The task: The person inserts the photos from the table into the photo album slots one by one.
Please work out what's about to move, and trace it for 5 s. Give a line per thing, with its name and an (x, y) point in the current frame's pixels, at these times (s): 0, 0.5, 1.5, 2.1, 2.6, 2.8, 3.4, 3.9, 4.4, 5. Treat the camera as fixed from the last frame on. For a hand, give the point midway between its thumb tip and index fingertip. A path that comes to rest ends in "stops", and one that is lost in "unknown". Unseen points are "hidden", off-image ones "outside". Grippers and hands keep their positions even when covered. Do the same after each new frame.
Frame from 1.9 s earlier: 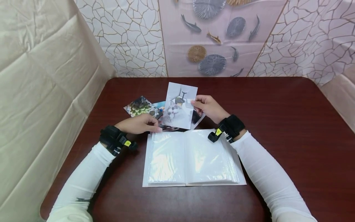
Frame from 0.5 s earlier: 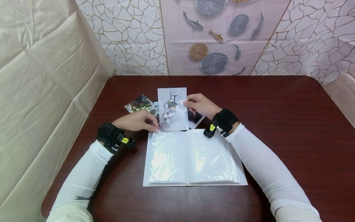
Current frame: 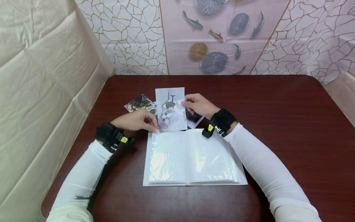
pale grey and white photo: (171, 110) (170, 111) (168, 113) (168, 113) (169, 114) (168, 114) (169, 115) (169, 116) (170, 118) (170, 120)
right hand: (187, 106) (185, 107) (184, 108) (185, 109) (184, 108) (182, 96) (179, 96) (180, 99) (180, 101) (180, 103)

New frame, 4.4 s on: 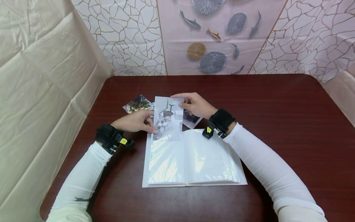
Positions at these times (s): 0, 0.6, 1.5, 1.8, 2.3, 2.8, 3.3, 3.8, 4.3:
pale grey and white photo: (169, 118) (169, 120) (168, 122) (168, 122) (167, 123) (168, 125) (168, 127) stops
right hand: (179, 102) (179, 104) (179, 106) (179, 106) (178, 107) (178, 109) (177, 110) stops

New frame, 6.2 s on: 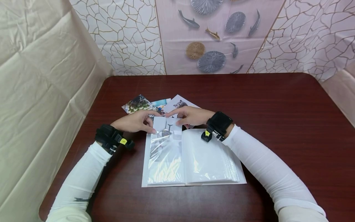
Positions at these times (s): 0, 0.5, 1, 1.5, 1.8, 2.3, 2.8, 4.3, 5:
pale grey and white photo: (166, 139) (167, 141) (166, 143) (166, 144) (166, 145) (166, 148) (166, 150) (166, 156) (167, 157)
left hand: (164, 124) (163, 125) (163, 125) (163, 126) (163, 126) (163, 127) (163, 129) (163, 131) (155, 119)
right hand: (174, 120) (174, 122) (174, 123) (174, 125) (174, 126) (174, 127) (173, 128) (177, 127) (186, 135)

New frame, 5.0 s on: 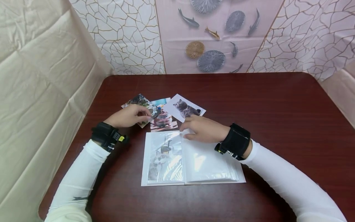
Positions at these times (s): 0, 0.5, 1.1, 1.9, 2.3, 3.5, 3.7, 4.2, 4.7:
green succulent photo: (140, 110) (140, 110) (141, 110) (144, 112) (144, 111) (158, 110) (163, 112) (172, 113) (176, 116)
left hand: (155, 119) (140, 107) (133, 109) (134, 109) (136, 101) (148, 100) (153, 102) (159, 105) (163, 107)
right hand: (185, 134) (194, 139) (200, 144) (203, 143) (203, 143) (201, 142) (199, 140) (194, 141) (193, 140)

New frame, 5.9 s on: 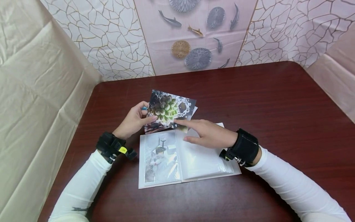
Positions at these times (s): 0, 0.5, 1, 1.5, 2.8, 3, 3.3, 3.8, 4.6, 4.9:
green succulent photo: (171, 111) (172, 116) (170, 121) (169, 125) (171, 118) (171, 118) (172, 117) (171, 112) (171, 106) (171, 103)
left hand: (158, 114) (159, 110) (162, 114) (164, 118) (162, 121) (162, 121) (163, 122) (162, 120) (164, 113) (164, 110)
right hand: (183, 130) (185, 131) (184, 129) (188, 124) (190, 123) (190, 122) (190, 120) (193, 114) (196, 119) (196, 119)

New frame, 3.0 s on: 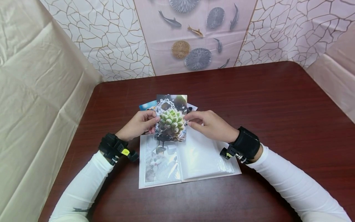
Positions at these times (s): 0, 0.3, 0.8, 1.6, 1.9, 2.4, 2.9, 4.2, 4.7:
green succulent photo: (171, 118) (172, 117) (171, 112) (171, 106) (171, 103) (172, 100) (174, 100) (178, 102) (179, 103)
left hand: (162, 121) (163, 122) (163, 120) (164, 113) (164, 110) (166, 107) (167, 107) (171, 109) (172, 109)
right hand: (190, 122) (190, 120) (193, 114) (196, 119) stops

